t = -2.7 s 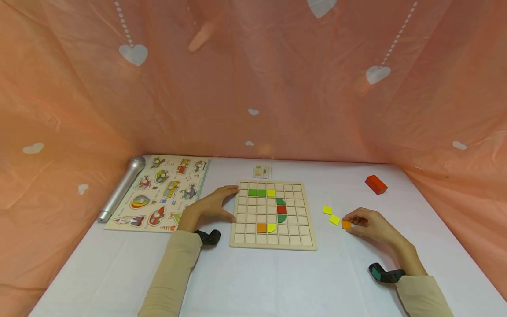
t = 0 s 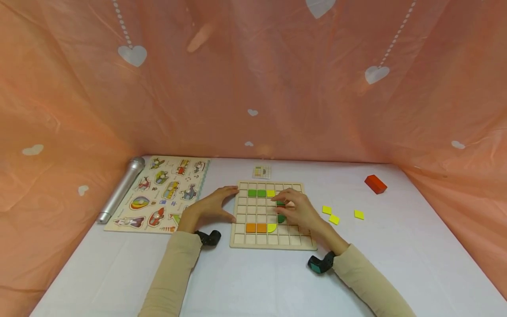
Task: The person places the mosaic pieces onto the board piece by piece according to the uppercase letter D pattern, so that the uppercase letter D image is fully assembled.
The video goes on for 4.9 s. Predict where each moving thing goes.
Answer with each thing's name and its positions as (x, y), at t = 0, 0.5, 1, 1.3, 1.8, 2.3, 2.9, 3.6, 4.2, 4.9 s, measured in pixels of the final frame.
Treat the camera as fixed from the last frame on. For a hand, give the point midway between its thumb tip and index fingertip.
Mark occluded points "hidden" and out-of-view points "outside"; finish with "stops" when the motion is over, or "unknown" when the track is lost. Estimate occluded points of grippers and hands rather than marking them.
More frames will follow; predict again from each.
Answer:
yellow square tile: (327, 210) (327, 209) (326, 208) (316, 201) (276, 202) (253, 216) stops
yellow square tile: (334, 219) (334, 219) (334, 219) (334, 219) (334, 219) (334, 219) (334, 219) (334, 219) (334, 219) (323, 210)
right hand: (271, 206) (313, 201) (321, 210) (311, 203) (271, 204) (248, 217) (246, 220) (285, 200) (325, 209) (318, 212)

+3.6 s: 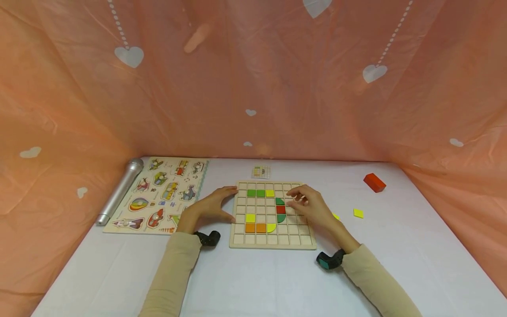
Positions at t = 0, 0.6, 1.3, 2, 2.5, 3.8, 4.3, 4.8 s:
yellow square tile: (336, 217) (336, 217) (322, 210) (257, 204) (250, 210) stops
right hand: (284, 200) (324, 208) (317, 212) (253, 205) (246, 210) (338, 198) (352, 213) (353, 214)

